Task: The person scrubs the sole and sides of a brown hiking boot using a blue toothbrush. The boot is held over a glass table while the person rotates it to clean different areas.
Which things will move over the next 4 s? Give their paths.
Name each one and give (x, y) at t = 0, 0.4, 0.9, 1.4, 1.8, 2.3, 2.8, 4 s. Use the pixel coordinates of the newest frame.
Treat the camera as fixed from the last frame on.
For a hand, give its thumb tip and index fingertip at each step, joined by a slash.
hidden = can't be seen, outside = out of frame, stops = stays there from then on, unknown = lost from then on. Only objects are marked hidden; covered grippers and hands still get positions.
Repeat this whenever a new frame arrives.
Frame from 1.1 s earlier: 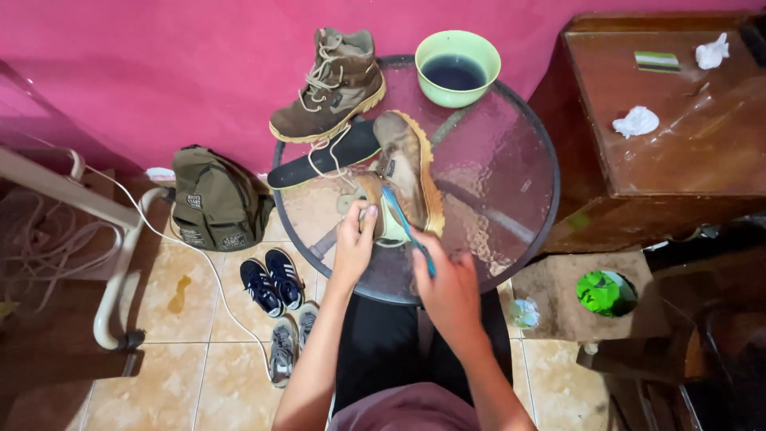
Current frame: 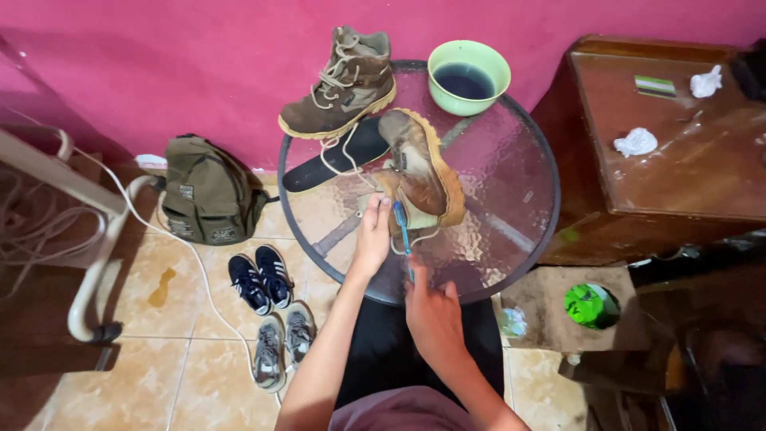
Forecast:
brown hiking boot: (418, 174) (420, 171) (418, 170) (410, 162) (409, 154) (416, 152) (424, 158) (417, 177)
blue toothbrush: (406, 238) (410, 242) (414, 227) (413, 237) (412, 219) (417, 225) (428, 218) (417, 218)
left hand: (386, 198)/(392, 197) (388, 198)/(392, 197) (385, 194)/(391, 197) (374, 188)/(375, 191) (376, 179)/(379, 180) (382, 176)/(385, 177) (393, 177)/(397, 179) (390, 198)/(398, 193)
right hand: (408, 286)/(411, 265) (417, 284)/(417, 262) (435, 271)/(424, 246) (442, 273)/(429, 251) (433, 258)/(425, 236) (433, 268)/(427, 243) (437, 256)/(436, 235) (431, 250)/(424, 226)

